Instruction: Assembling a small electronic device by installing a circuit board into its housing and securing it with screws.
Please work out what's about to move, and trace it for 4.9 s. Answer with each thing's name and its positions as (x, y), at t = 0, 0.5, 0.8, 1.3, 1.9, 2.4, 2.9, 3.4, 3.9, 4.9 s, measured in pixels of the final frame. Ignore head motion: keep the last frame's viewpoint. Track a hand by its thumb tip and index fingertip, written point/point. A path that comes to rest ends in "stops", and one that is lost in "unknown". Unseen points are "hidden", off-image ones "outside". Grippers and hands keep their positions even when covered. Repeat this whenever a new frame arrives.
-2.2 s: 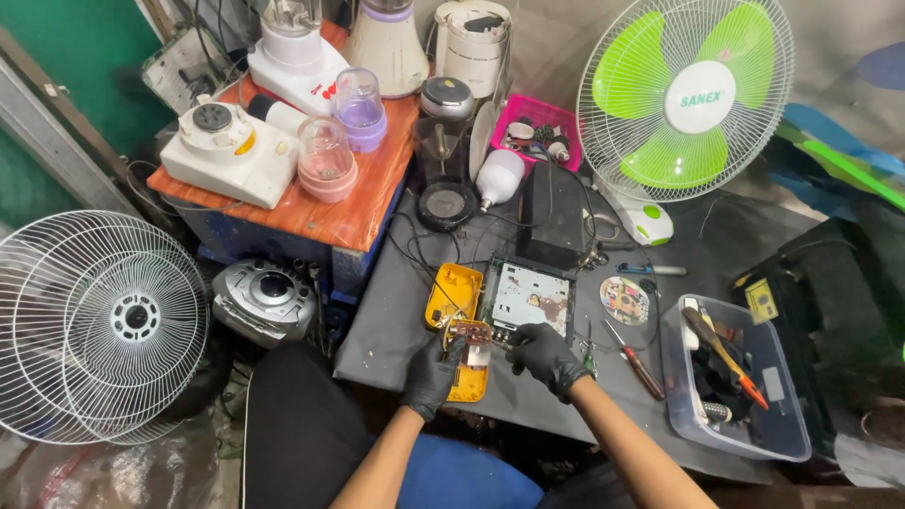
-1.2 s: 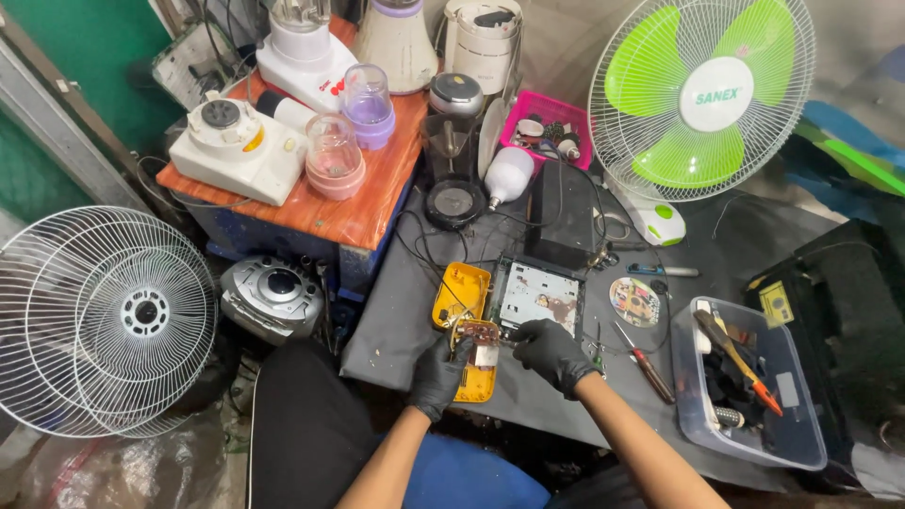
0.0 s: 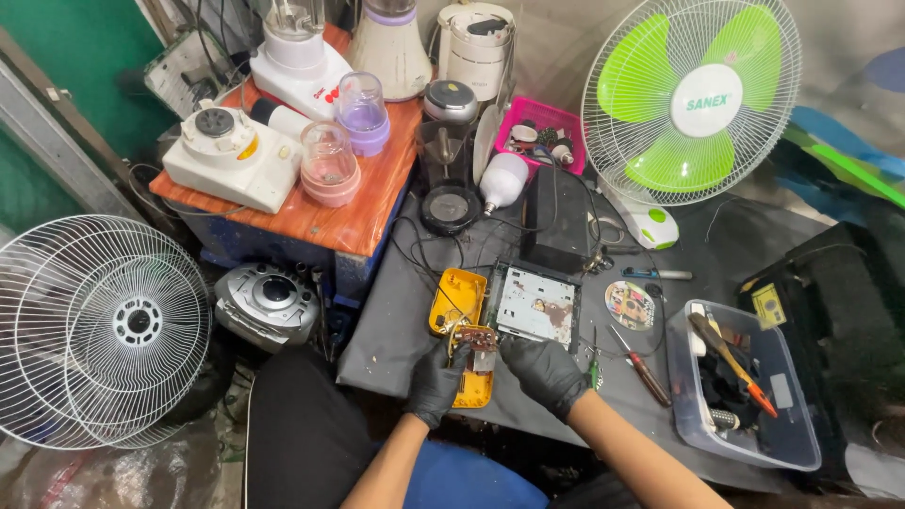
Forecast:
left hand: (471, 344)/(466, 334) (466, 346)/(468, 341) (466, 344)/(468, 336) (478, 361)/(481, 345) (489, 355)/(483, 343) (490, 362)/(481, 346) (490, 369)/(476, 340) (491, 365)/(483, 348) (493, 366)/(475, 336) (493, 366)/(469, 335)
right hand: (520, 354)/(507, 347) (520, 354)/(513, 358) (517, 352)/(511, 355) (515, 354)/(502, 345) (501, 358)/(496, 348) (498, 356)/(495, 352) (491, 362)/(484, 353) (501, 360)/(488, 356) (502, 347)/(492, 339) (501, 355)/(494, 349)

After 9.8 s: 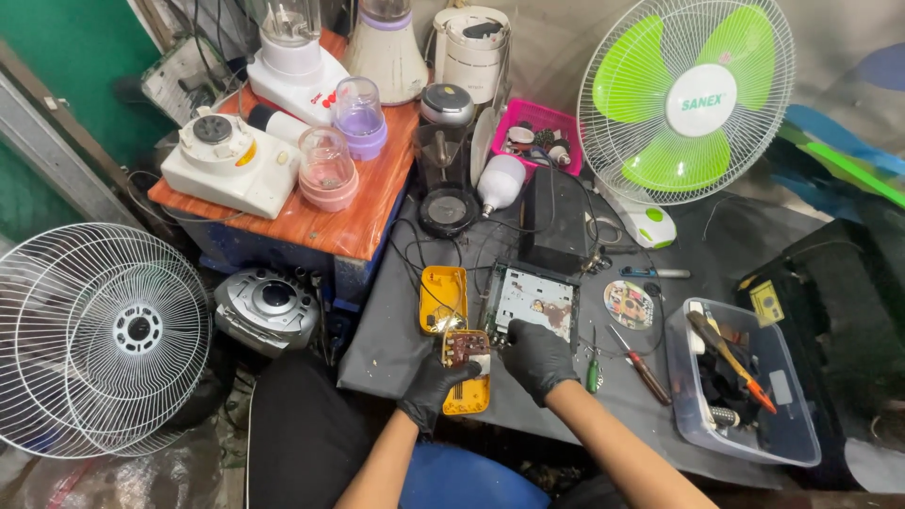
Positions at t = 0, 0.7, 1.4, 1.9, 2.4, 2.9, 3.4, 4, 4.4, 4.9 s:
left hand: (480, 367)/(477, 343) (499, 369)/(471, 341) (507, 365)/(468, 337) (497, 370)/(473, 340) (501, 369)/(469, 339) (500, 368)/(474, 343) (496, 368)/(479, 340) (502, 371)/(466, 339) (481, 368)/(478, 344) (478, 369)/(475, 345)
right hand: (512, 347)/(511, 349) (505, 352)/(499, 348) (501, 350)/(498, 346) (513, 355)/(493, 345) (498, 359)/(496, 354) (502, 356)/(504, 351) (510, 348)/(507, 349) (507, 355)/(499, 352) (516, 352)/(506, 362) (502, 351)/(503, 365)

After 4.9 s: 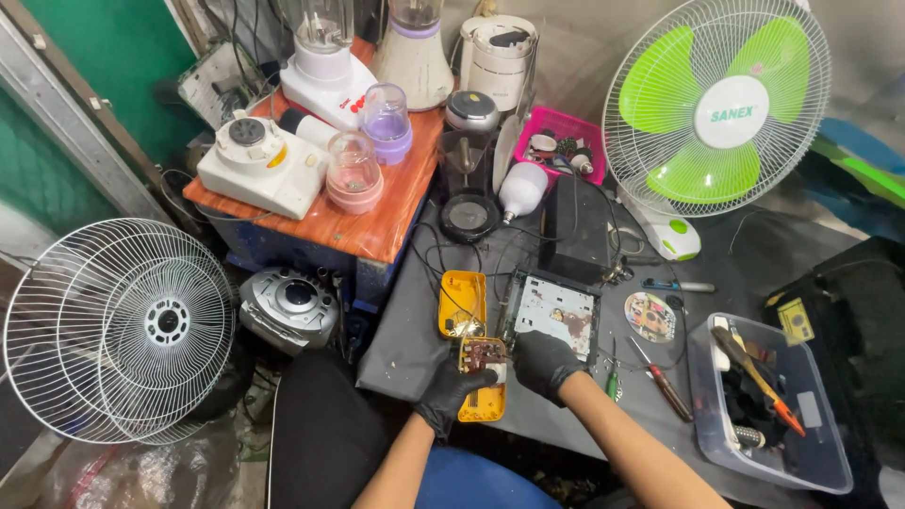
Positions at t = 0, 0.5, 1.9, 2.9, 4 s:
left hand: (497, 375)/(495, 351) (521, 373)/(484, 343) (500, 374)/(496, 351) stops
right hand: (521, 359)/(522, 373) (517, 359)/(524, 361) (533, 359)/(511, 356) (536, 368)/(520, 367) (536, 366)/(524, 370)

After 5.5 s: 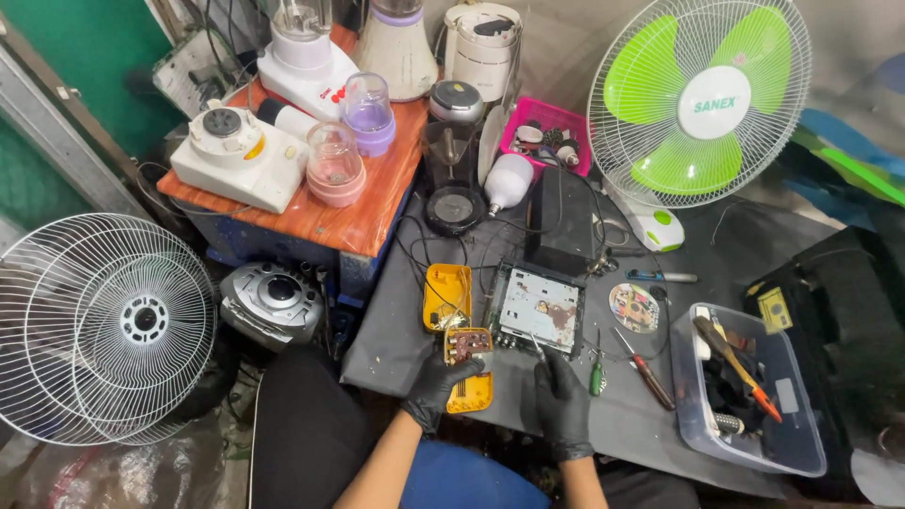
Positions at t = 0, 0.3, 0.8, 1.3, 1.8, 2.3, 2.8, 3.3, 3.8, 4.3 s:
small metal hand tool: (539, 348) (505, 361) (512, 361) (515, 360) (518, 355) (522, 359) (510, 350) stops
right hand: (539, 369)/(546, 350) (513, 377)/(519, 348) (517, 382)/(529, 356) (525, 378)/(529, 364) (528, 371)/(531, 361) (533, 370)/(536, 361) (517, 360)/(522, 351) (520, 358)/(514, 352) (511, 355)/(509, 350) (511, 351)/(507, 346)

